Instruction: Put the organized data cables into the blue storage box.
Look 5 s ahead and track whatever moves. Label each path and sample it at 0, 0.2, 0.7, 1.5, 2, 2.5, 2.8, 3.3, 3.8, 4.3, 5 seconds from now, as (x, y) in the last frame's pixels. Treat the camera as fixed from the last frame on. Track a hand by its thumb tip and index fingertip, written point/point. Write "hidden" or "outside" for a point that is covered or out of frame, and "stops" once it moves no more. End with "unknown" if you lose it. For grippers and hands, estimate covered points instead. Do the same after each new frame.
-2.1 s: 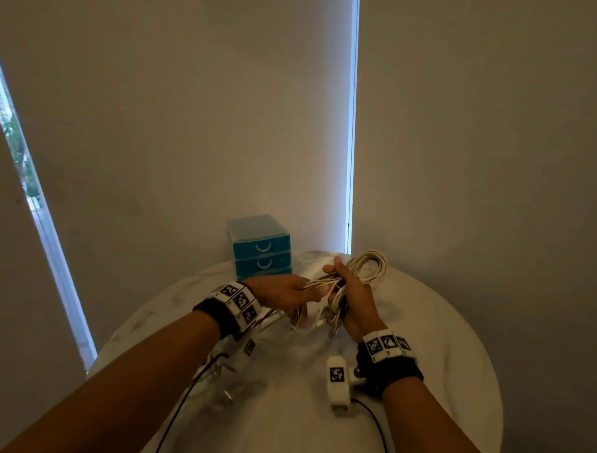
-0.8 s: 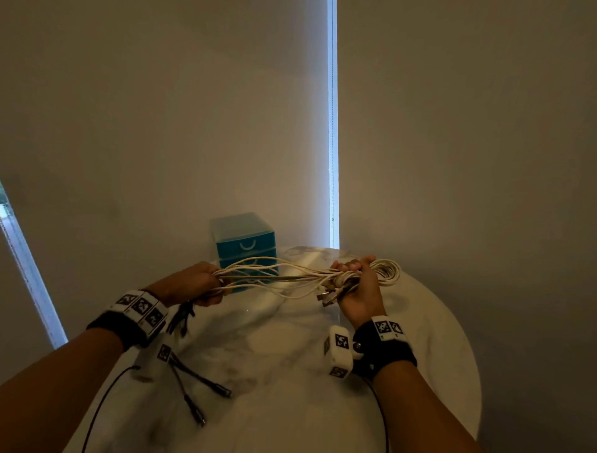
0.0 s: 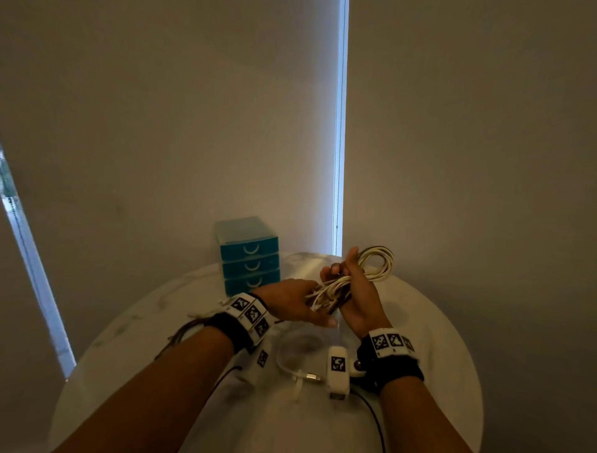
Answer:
bundle of white and black data cables: (351, 278) (347, 284) (361, 289) (303, 297) (296, 297) (298, 288) (302, 284) (300, 288) (315, 286) (324, 295) (332, 293)
left hand: (340, 321)/(332, 300) (310, 312)/(304, 312) (317, 297)/(304, 316) (317, 266)/(314, 269) (295, 287)/(318, 265) (287, 270)/(310, 268) (304, 262)/(333, 252) (298, 264)/(334, 262) (331, 262)/(342, 239) (323, 319)/(323, 307) (301, 314)/(298, 301)
right hand: (353, 248)/(340, 268) (356, 253)/(345, 273) (370, 256)/(358, 277) (324, 257)/(281, 306) (282, 311)/(289, 319) (281, 274)/(277, 292) (275, 271)/(290, 255) (279, 279)/(282, 279) (304, 272)/(300, 274) (310, 277)/(307, 284) (326, 275)/(318, 284)

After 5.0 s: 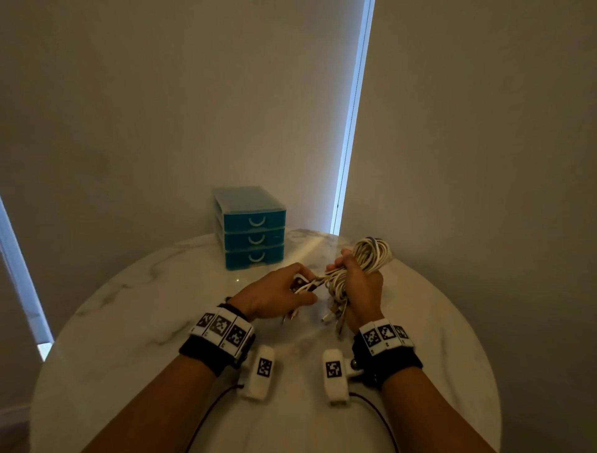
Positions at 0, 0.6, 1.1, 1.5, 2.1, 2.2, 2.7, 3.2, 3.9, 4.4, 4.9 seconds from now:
bundle of white and black data cables: (351, 274) (326, 268) (315, 272) (310, 272) (321, 272) (317, 273) (312, 277) (307, 266) (299, 266) (332, 266) (377, 201)
blue plastic drawer with white handle: (256, 220) (256, 220) (256, 220) (256, 220) (256, 220) (256, 220) (256, 220) (256, 220) (272, 230) (289, 277) (289, 277)
blue storage box with translucent frame: (250, 228) (250, 228) (250, 228) (250, 228) (250, 228) (250, 228) (250, 228) (250, 228) (250, 228) (257, 217) (244, 253)
left hand: (318, 293)/(314, 280) (312, 274)/(299, 301) (305, 264)/(293, 269) (298, 252)/(294, 259) (290, 256)/(297, 247) (291, 258)/(295, 250) (289, 266)/(291, 252) (280, 240)/(279, 233) (280, 239)/(265, 236) (248, 219)/(242, 202) (255, 210)/(247, 214)
right hand: (344, 254)/(335, 263) (396, 318)/(334, 276) (293, 294)/(303, 281) (291, 286)/(293, 288) (306, 252)/(303, 270) (299, 256)/(300, 273) (281, 271)/(285, 260) (288, 253)/(276, 250) (292, 239)/(280, 243) (323, 249)/(317, 247) (348, 193)/(349, 201)

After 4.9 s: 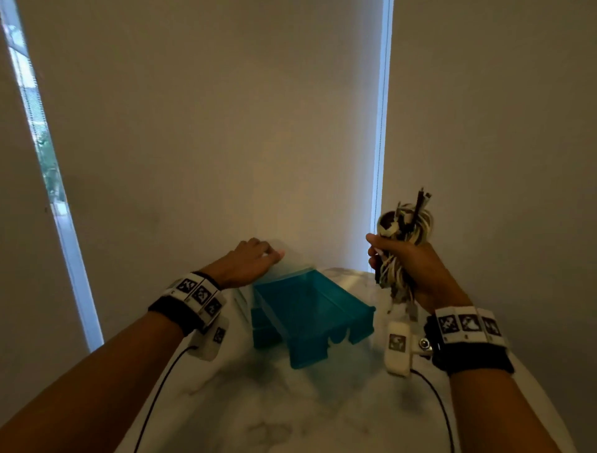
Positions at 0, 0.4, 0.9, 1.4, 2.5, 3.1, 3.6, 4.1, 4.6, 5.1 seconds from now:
bundle of white and black data cables: (401, 245) (303, 271) (308, 297) (316, 301) (317, 306) (315, 303) (309, 302) (303, 296) (296, 298) (291, 296)
blue plastic drawer with white handle: (315, 314) (315, 314) (315, 314) (315, 314) (315, 314) (315, 314) (315, 314) (315, 314) (297, 329) (290, 323)
left hand: (280, 257)/(274, 260) (263, 218)/(279, 233) (299, 259)/(296, 256) (298, 262)/(296, 248) (308, 276)/(308, 259) (307, 283)/(314, 266) (305, 281)/(302, 263) (301, 269)/(307, 248) (296, 269)/(289, 255) (285, 271)/(285, 259)
right hand: (368, 238)/(372, 246) (280, 284)/(304, 277) (288, 313)/(316, 291) (296, 275)/(321, 284) (318, 273)/(329, 286) (318, 291)/(322, 299) (288, 289)/(305, 284) (292, 284)/(326, 257) (313, 359)/(290, 282) (299, 342)/(284, 281)

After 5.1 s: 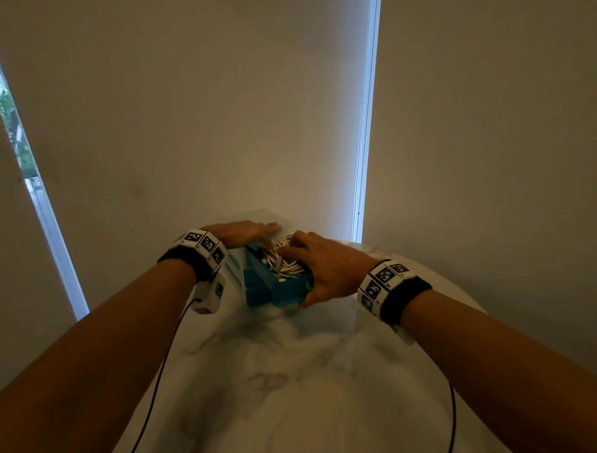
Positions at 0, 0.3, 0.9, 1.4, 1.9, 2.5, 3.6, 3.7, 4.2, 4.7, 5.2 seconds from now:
bundle of white and black data cables: (284, 261) (282, 257) (279, 251) (274, 251) (276, 251) (271, 243) (266, 248) (264, 249) (264, 248) (266, 248) (271, 247)
blue plastic drawer with white handle: (287, 279) (285, 276) (285, 271) (277, 271) (276, 271) (272, 265) (274, 262) (272, 263) (269, 264) (272, 261) (277, 258)
left hand: (276, 239)/(276, 229) (273, 247)/(278, 223) (245, 227)/(260, 222) (272, 240)/(265, 233) (266, 251)/(267, 247) (260, 238)/(266, 225) (273, 239)/(269, 222) (269, 240)/(268, 222) (247, 242)/(260, 228) (258, 246)/(273, 227) (256, 251)/(275, 229)
right hand: (292, 302)/(277, 248) (291, 293)/(272, 246) (294, 286)/(271, 251) (284, 286)/(275, 234) (284, 285)/(274, 243) (285, 277)/(259, 252) (284, 268)/(264, 242) (285, 270)/(265, 243) (280, 270)/(269, 248) (282, 276)/(274, 244) (284, 268)/(287, 248)

